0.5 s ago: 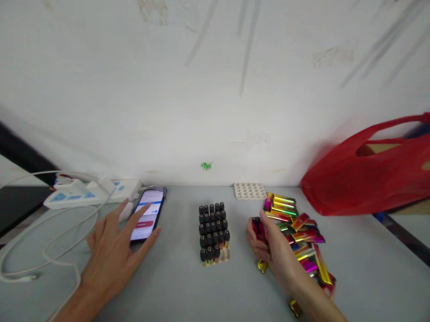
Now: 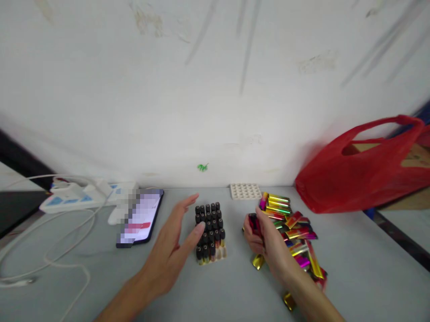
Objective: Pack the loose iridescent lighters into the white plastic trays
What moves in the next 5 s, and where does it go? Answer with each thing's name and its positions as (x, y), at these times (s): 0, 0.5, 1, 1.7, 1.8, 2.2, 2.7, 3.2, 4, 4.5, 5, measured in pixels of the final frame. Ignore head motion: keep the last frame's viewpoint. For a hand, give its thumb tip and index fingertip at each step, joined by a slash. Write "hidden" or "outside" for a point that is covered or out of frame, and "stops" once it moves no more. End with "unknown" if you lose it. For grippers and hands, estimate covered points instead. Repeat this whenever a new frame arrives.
magenta and gold lighter: (255, 225) (260, 221) (261, 215) (256, 224) (257, 224) (256, 224) (256, 224) (255, 226) (254, 228) (254, 225) (245, 229)
left hand: (199, 223)/(198, 199) (220, 255)/(199, 199) (216, 262)/(196, 197) (213, 266)/(197, 197) stops
right hand: (254, 205)/(251, 235) (259, 202)/(256, 230) (261, 200)/(259, 227) (257, 203)/(254, 233) (257, 203)/(253, 233) (258, 203)/(254, 233) (256, 204)/(254, 233) (254, 206)/(254, 236) (249, 213)/(259, 240) (255, 205)/(246, 218) (247, 212)/(235, 216)

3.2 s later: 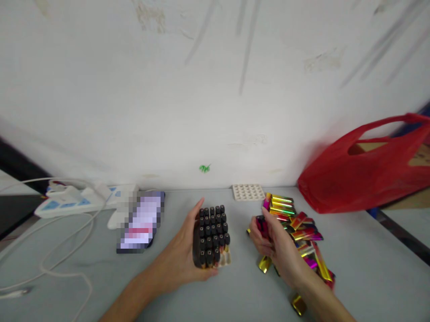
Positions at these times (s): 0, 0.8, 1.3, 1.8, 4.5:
magenta and gold lighter: (263, 229) (261, 231) (263, 228) (254, 232) (230, 254)
right hand: (260, 207)/(260, 239) (255, 215)/(266, 243) (261, 207)/(251, 220) (253, 214)/(240, 218) (237, 241)/(244, 225)

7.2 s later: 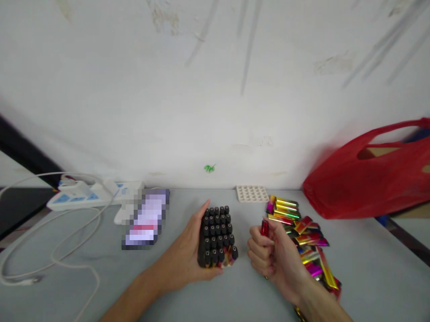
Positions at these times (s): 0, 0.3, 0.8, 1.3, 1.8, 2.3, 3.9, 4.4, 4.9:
white tray filled with lighters: (217, 237) (217, 237) (217, 237) (217, 237) (217, 238) (218, 237) (218, 222) (217, 216) (215, 209)
red and gold lighter: (265, 233) (264, 230) (250, 245) (233, 265) (229, 261) (227, 258) hidden hidden hidden
right hand: (265, 218)/(271, 247) (262, 213)/(264, 240) (246, 233)/(236, 239) (224, 281)/(227, 265) (223, 274)/(225, 255) (225, 272)/(224, 254) unknown

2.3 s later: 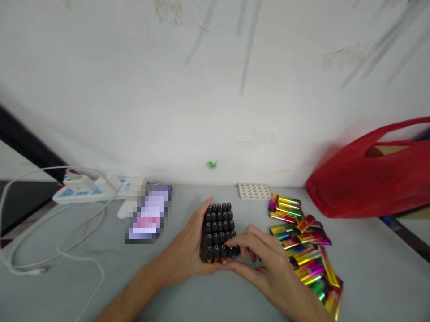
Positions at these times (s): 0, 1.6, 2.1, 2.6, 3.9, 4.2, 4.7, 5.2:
white tray filled with lighters: (219, 233) (219, 218) (218, 212) (216, 205) (215, 184) stops
white plastic tray: (255, 191) (255, 191) (255, 191) (255, 191) (251, 214) (218, 238) (224, 236) (222, 245)
magenta and gold lighter: (273, 202) (273, 202) (273, 202) (273, 202) (273, 202) (273, 202) (273, 203) (249, 213)
left hand: (226, 265)/(212, 198) (222, 246)/(200, 189) (220, 233)/(194, 189) (224, 218)/(196, 182) (215, 206)/(191, 183) (221, 240)/(219, 212) (218, 253)/(222, 221) (210, 260)/(224, 228)

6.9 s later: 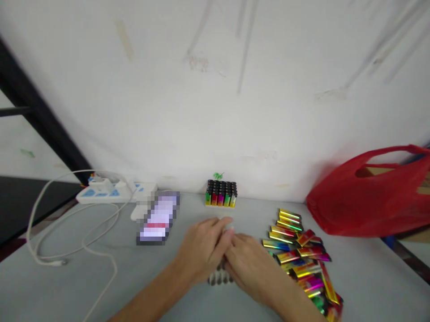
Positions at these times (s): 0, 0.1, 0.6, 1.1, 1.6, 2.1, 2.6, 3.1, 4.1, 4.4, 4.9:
white plastic tray: (221, 259) (217, 257) (220, 253) (225, 262) (225, 262) (225, 263) (225, 262) (225, 262) (232, 278) stops
magenta and gold lighter: (233, 242) (232, 243) (253, 227) (253, 229) (251, 229) (252, 230) (250, 233) (251, 231) (229, 236) (228, 237) (223, 239)
left hand: (234, 236)/(235, 229) (219, 227)/(224, 224) (218, 243)/(220, 226) (224, 255)/(230, 235) (223, 256)/(230, 235) (223, 256)/(230, 235) (223, 256)/(230, 235) (224, 256)/(229, 234) (226, 254)/(227, 241) (227, 253)/(227, 243) (227, 252)/(225, 248)

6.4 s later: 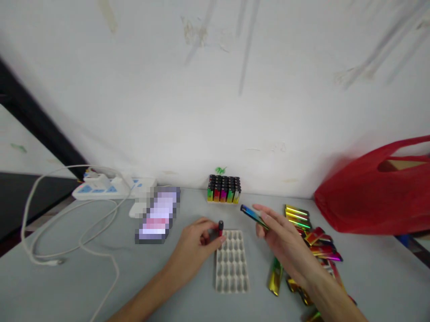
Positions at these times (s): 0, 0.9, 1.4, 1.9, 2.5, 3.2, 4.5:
blue and gold lighter: (255, 217) (258, 226) (259, 227) (258, 233) (257, 234) (266, 232) (257, 233)
left hand: (225, 237)/(223, 237) (225, 239)/(224, 227) (226, 239)/(223, 228) (225, 239)/(221, 233) stops
right hand: (262, 210)/(256, 210) (255, 223)/(251, 230) (251, 220)/(242, 229) (254, 218)/(253, 243) (257, 215)/(256, 247) (262, 219)/(265, 243) (258, 217)/(246, 231)

